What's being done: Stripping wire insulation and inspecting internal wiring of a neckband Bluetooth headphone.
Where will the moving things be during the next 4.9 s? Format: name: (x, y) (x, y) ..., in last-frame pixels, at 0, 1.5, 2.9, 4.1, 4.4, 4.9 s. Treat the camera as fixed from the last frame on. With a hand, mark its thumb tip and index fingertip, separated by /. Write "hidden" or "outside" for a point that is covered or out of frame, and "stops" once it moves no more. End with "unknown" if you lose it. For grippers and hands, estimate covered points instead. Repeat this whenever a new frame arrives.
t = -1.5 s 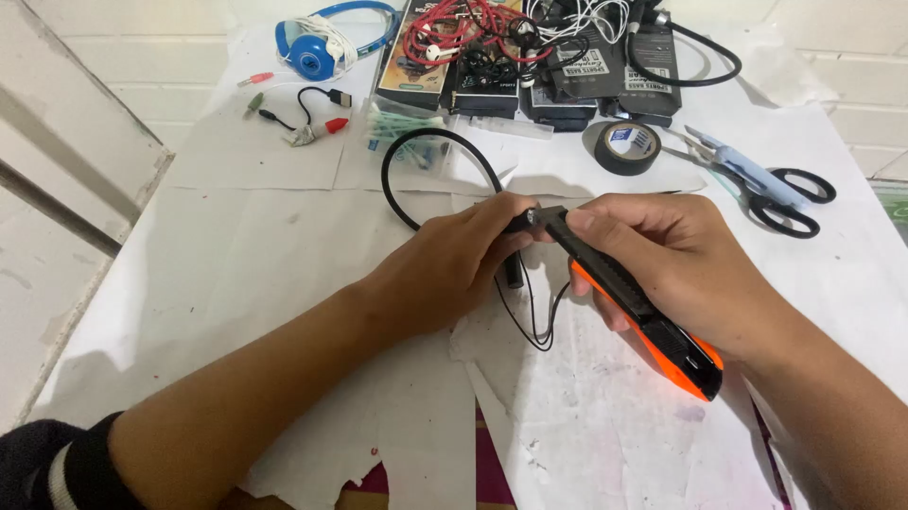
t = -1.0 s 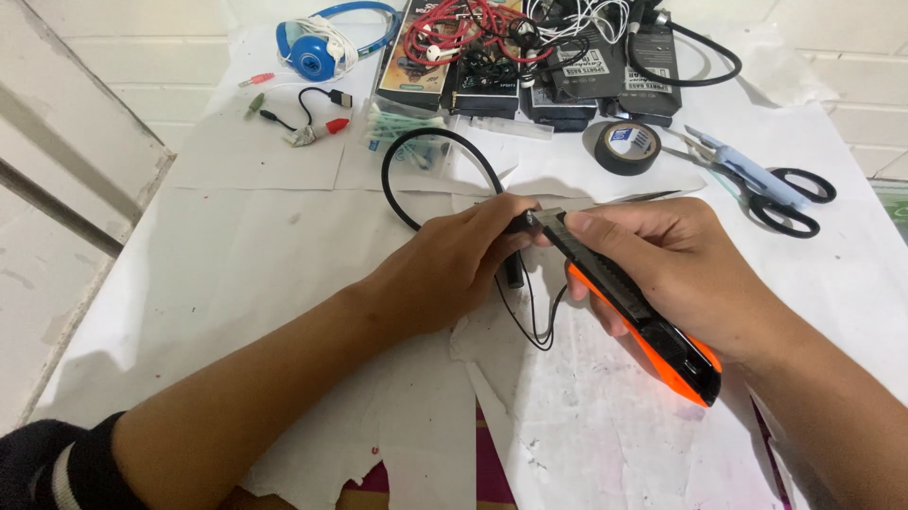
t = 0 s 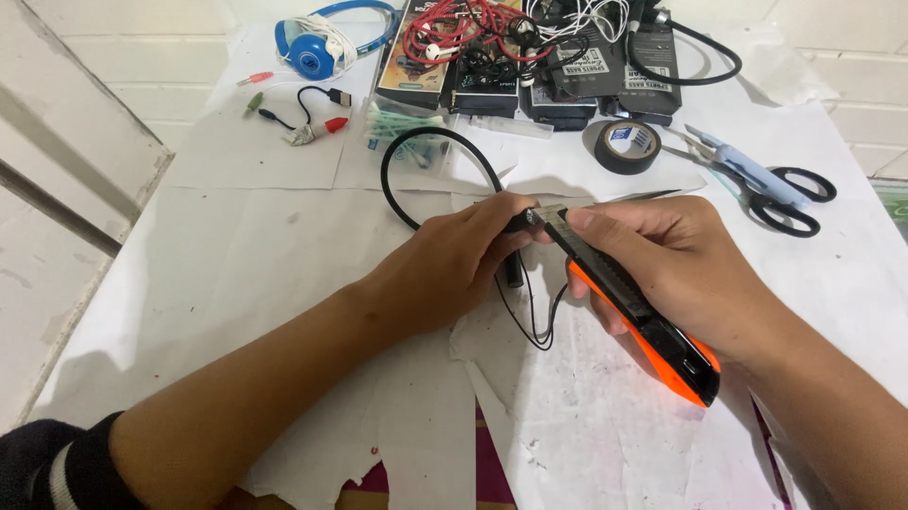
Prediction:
right hand: (572, 208)/(561, 283) (568, 211)/(568, 299) (573, 206)/(555, 276) (573, 209)/(548, 263) (571, 210)/(546, 265) (569, 208)/(561, 291)

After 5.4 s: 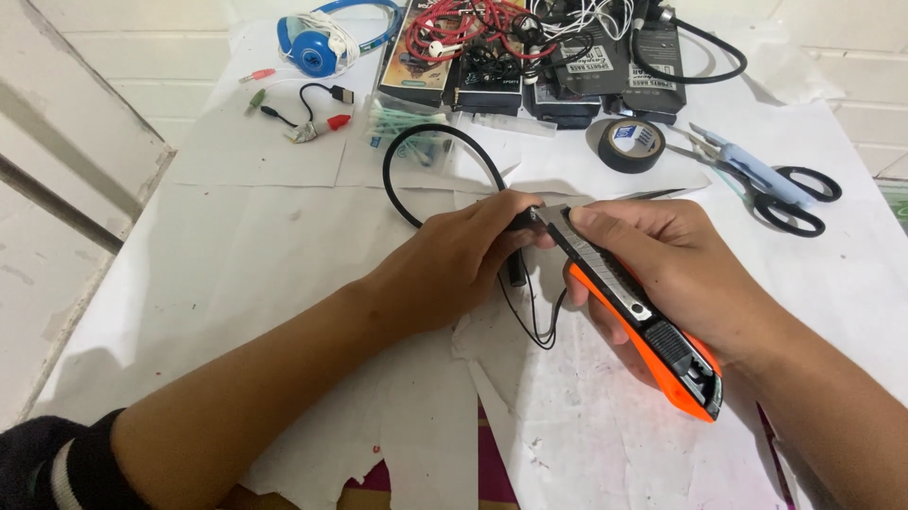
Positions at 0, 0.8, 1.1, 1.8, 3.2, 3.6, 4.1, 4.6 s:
right hand: (573, 208)/(553, 270) (572, 210)/(553, 275) (577, 206)/(543, 251) (578, 207)/(551, 258) (575, 208)/(545, 253) (575, 209)/(537, 252) stops

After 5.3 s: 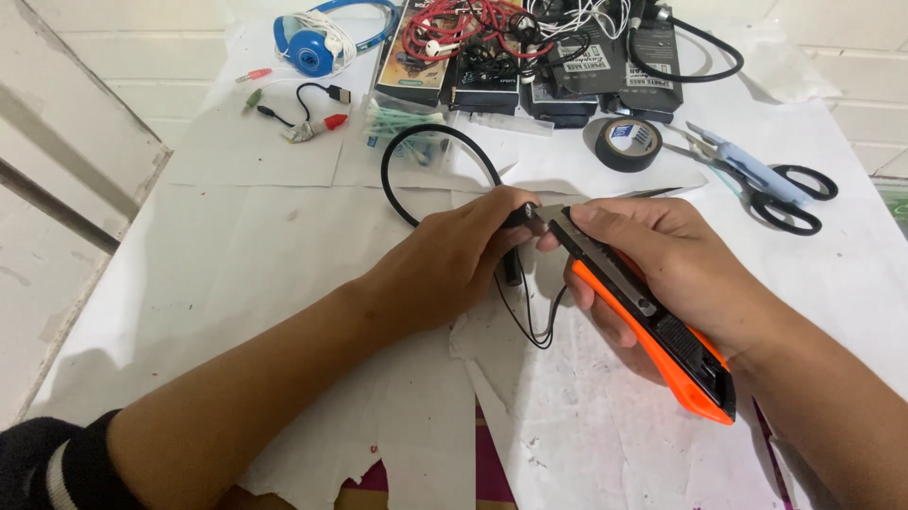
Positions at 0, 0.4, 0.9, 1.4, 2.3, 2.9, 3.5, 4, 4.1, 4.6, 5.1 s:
orange and black utility knife: (640, 313) (639, 314) (635, 314) (626, 312) (622, 226) (612, 236) (604, 242) (601, 250) stops
left hand: (523, 232)/(532, 219) (524, 235)/(534, 220) (523, 235)/(537, 217) (523, 233)/(532, 221) (524, 237)/(535, 222) (524, 236)/(535, 220) (527, 242)/(530, 225) (528, 247)/(522, 235) (527, 245)/(524, 236) (536, 258)/(512, 244) (534, 248)/(512, 242)
right hand: (570, 204)/(539, 251) (570, 209)/(537, 253) (569, 208)/(534, 252) (573, 207)/(540, 253) (575, 228)/(563, 204) (575, 241)/(546, 192) (566, 245)/(540, 200) (557, 258)/(534, 208) stops

